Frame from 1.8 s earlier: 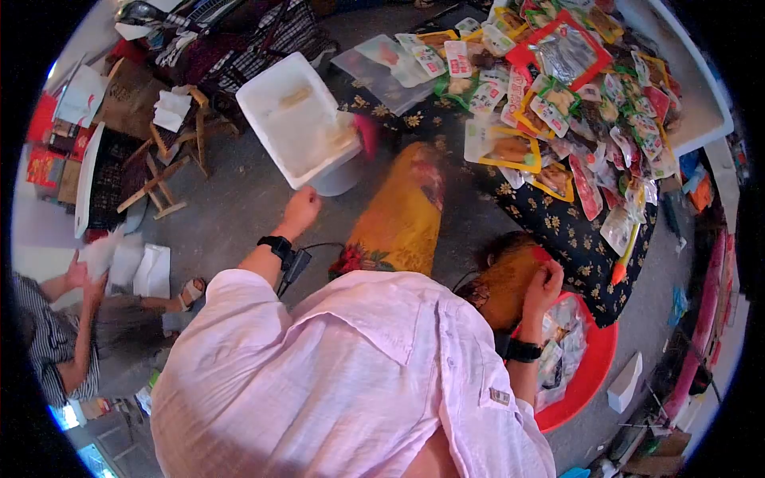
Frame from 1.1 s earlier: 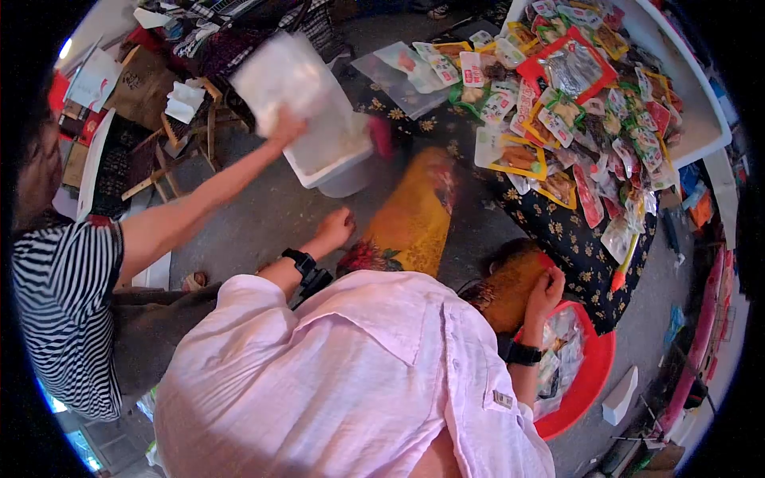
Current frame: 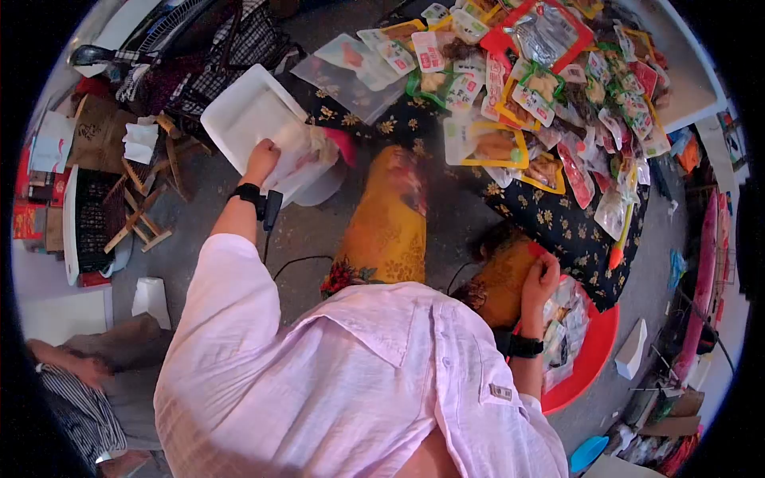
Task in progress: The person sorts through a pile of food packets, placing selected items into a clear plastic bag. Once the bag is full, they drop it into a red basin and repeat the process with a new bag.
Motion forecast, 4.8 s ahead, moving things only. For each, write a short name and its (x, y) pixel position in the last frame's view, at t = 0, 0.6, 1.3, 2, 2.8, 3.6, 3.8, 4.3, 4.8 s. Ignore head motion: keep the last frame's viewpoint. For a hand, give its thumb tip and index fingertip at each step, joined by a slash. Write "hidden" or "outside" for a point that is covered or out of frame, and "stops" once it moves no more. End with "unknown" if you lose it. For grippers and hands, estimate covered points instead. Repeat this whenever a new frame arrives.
clear plastic zip bag: (290, 153) (281, 160) (399, 180) (402, 197) (382, 83) (454, 141) (454, 139) (461, 138) (461, 142)
yellow-edged food packet: (486, 143) (486, 143) (486, 143) (486, 143) (489, 144) (546, 182) (550, 182) (547, 181) (508, 154)
left hand: (278, 149)/(272, 148) (254, 137)/(252, 137) (436, 213)/(435, 215) (417, 217)/(415, 207) (424, 110)/(426, 82) (492, 167)/(492, 147) (494, 165)/(494, 150) (501, 170)/(498, 156) (499, 165)/(496, 157)
right hand: (541, 262)/(543, 256) (544, 261)/(547, 256) (432, 220)/(428, 216) (440, 222)/(435, 224) (453, 165)/(474, 145) (561, 196)/(565, 185) (567, 195)/(568, 185) (566, 192)/(567, 184) (502, 182)/(509, 170)

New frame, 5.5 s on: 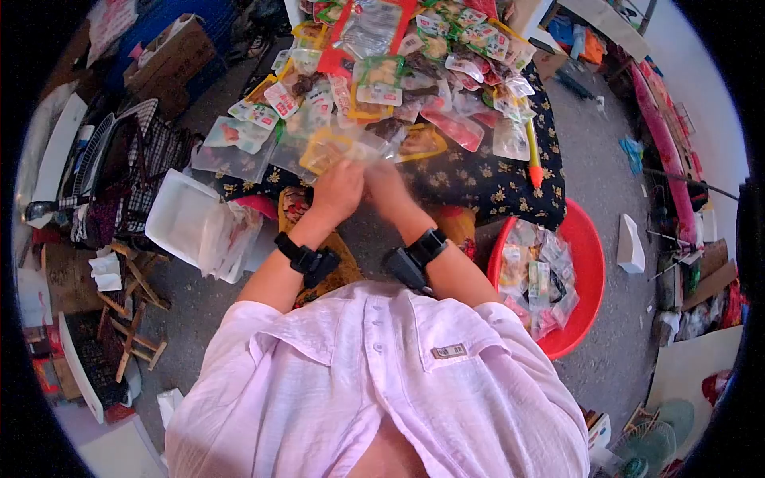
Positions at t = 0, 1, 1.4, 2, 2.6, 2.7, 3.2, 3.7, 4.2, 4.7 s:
yellow-edged food packet: (338, 153) (324, 155) (325, 157) (324, 158) (324, 158) (322, 158) (323, 157) (316, 156) (313, 160) (319, 165)
yellow-edged food packet: (416, 142) (412, 141) (448, 138) (395, 206) (403, 192) (407, 190) (399, 189) (355, 150) (340, 146) (328, 146)
left hand: (362, 175)/(364, 164) (355, 174)/(354, 168) (358, 177)/(356, 168) (395, 167)/(396, 164) (366, 174)/(367, 178) (356, 176)/(348, 170) (351, 173)/(345, 173) (356, 171)/(352, 167) (354, 177)/(352, 171) (361, 124)/(357, 106)
right hand: (363, 171)/(359, 172) (439, 144)/(445, 141) (487, 134)/(485, 133) (420, 163)/(418, 160) (425, 195)/(422, 185) (435, 193)/(437, 185) (421, 182)/(419, 176) (371, 164)/(365, 157) (367, 165)/(364, 162) (380, 166)/(377, 164)

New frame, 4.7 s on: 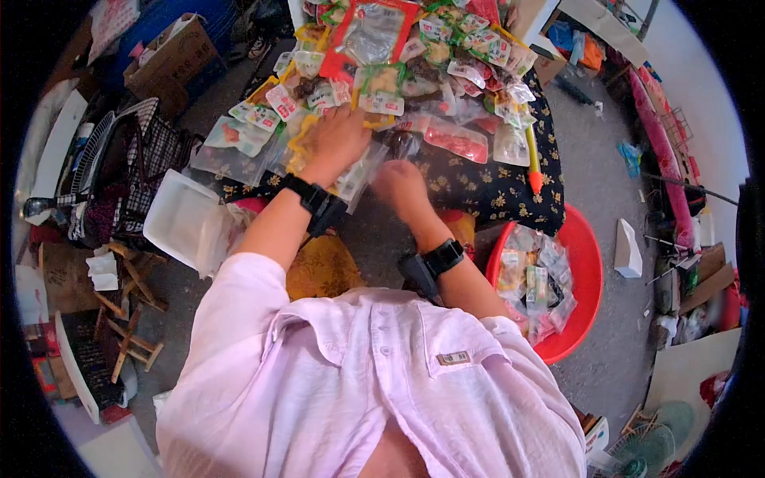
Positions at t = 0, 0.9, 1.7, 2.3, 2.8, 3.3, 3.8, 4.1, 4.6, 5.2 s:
clear plastic zip bag: (332, 160) (332, 160) (332, 160) (332, 160) (331, 160) (332, 164) (337, 167) (339, 161) (359, 185) (538, 295)
yellow-edged food packet: (320, 165) (320, 165) (320, 165) (320, 165) (314, 172) (316, 178) (321, 181) (327, 166) (355, 197) (525, 292)
yellow-edged food packet: (325, 143) (325, 143) (325, 143) (325, 143) (329, 150) (327, 157) (336, 163) (337, 156) (354, 186) (516, 284)
yellow-edged food packet: (371, 111) (375, 111) (427, 167) (420, 197) (397, 195) (345, 162) (340, 160) (343, 155) (368, 187) (516, 281)
left hand: (363, 128)/(360, 110) (349, 83)/(351, 85) (397, 205)/(398, 199) (389, 206)/(382, 192) (356, 185)/(351, 182) (363, 194)/(360, 186) (358, 215)/(361, 199) (341, 188)/(343, 178) (329, 173)/(335, 168) (401, 236)/(406, 231)
right hand: (382, 170)/(379, 168) (413, 149)/(409, 147) (440, 188)/(432, 173) (443, 222)/(442, 206) (425, 210)/(421, 200) (379, 179)/(372, 178) (381, 178)/(381, 174) (401, 172)/(400, 164) (427, 197)/(450, 159) (529, 296)/(533, 289)

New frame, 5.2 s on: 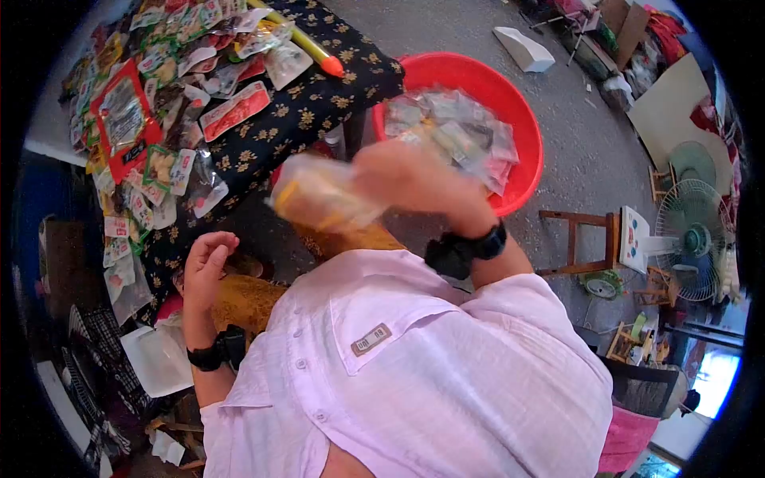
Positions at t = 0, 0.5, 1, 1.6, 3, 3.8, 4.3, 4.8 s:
clear plastic zip bag: (329, 194) (439, 149) (412, 166) stops
yellow-edged food packet: (323, 201) (432, 154) hidden hidden hidden hidden hidden hidden
yellow-edged food packet: (327, 194) (436, 150) hidden hidden hidden hidden hidden hidden
yellow-edged food packet: (331, 189) (439, 147) hidden hidden hidden hidden hidden hidden
clear plastic zip bag: hidden hidden hidden (180, 347) (182, 312) (191, 297) stops
left hand: (222, 247)/(227, 237) (231, 252)/(232, 246) (185, 286)/(184, 283) (181, 362)/(172, 367) (189, 300)/(194, 299) (209, 279)/(213, 275) (222, 276)/(219, 275) (195, 297)/(191, 294)
right hand: (362, 188)/(363, 177) (496, 146)/(498, 146) (449, 163)/(447, 158) (311, 172)/(308, 169) (202, 283)/(202, 275) (207, 271)/(212, 274) stops

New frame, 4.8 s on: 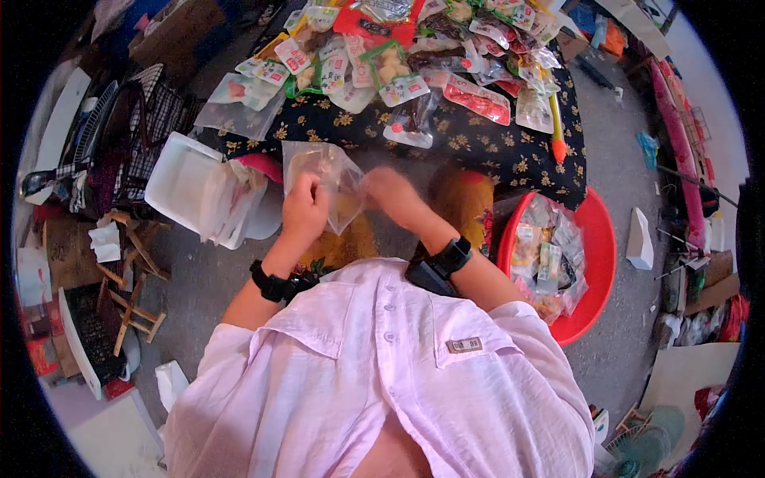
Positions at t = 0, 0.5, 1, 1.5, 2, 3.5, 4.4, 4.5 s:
clear plastic zip bag: (325, 182) (254, 106) (352, 87) (350, 87) (352, 93) (367, 99) stops
clear packet of dark food with red label: (412, 116) (412, 116) (412, 116) (416, 104) (470, 130) (372, 98) stops
clear packet of dark food with red label: (435, 61) (435, 61) (435, 61) (435, 61) (435, 61) (439, 66) (474, 105) (481, 117)
left hand: (321, 187)/(318, 181) (254, 138)/(249, 117) (376, 109)/(374, 99) (380, 114)/(384, 104) (389, 121)/(390, 105) (404, 133)/(406, 122) stops
right hand: (366, 182)/(361, 187) (406, 154)/(402, 154) (431, 145)/(429, 144) (421, 126)/(422, 126) (520, 159)/(517, 155) (464, 89)/(466, 85) (517, 116)/(516, 119) (528, 137)/(526, 138)

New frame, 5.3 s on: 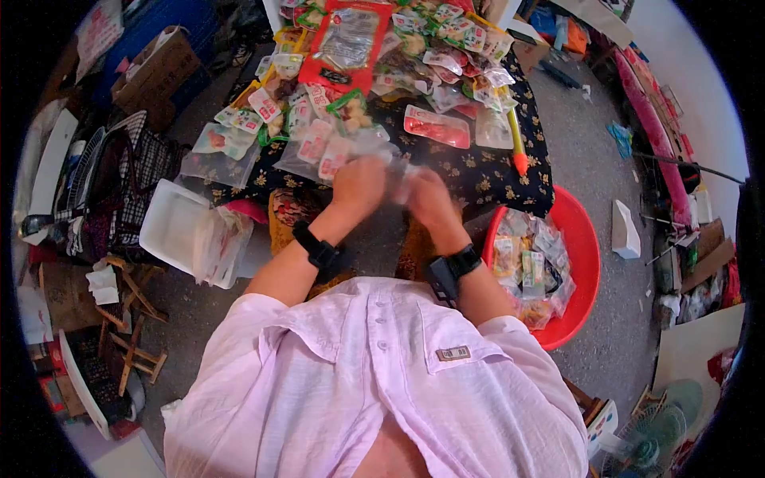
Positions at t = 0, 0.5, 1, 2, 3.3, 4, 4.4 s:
clear plastic zip bag: (335, 155) (333, 157) (335, 158) (539, 268) (529, 257) stops
clear packet of dark food with red label: (337, 148) (335, 145) (340, 152) (554, 271) hidden hidden hidden
clear packet of dark food with red label: (362, 165) (325, 162) (331, 168) (557, 280) hidden hidden hidden
left hand: (380, 172)/(375, 172) (371, 185)/(368, 182) (367, 184)/(364, 183) (414, 241)/(415, 233) (327, 213)/(324, 204) (201, 237)/(194, 236) (201, 240)/(197, 244)
right hand: (408, 175)/(402, 174) (364, 191)/(359, 189) (377, 182)/(372, 183) (560, 276)/(554, 277) (535, 275)/(537, 272) (479, 226)/(478, 224) (473, 220)/(471, 220)

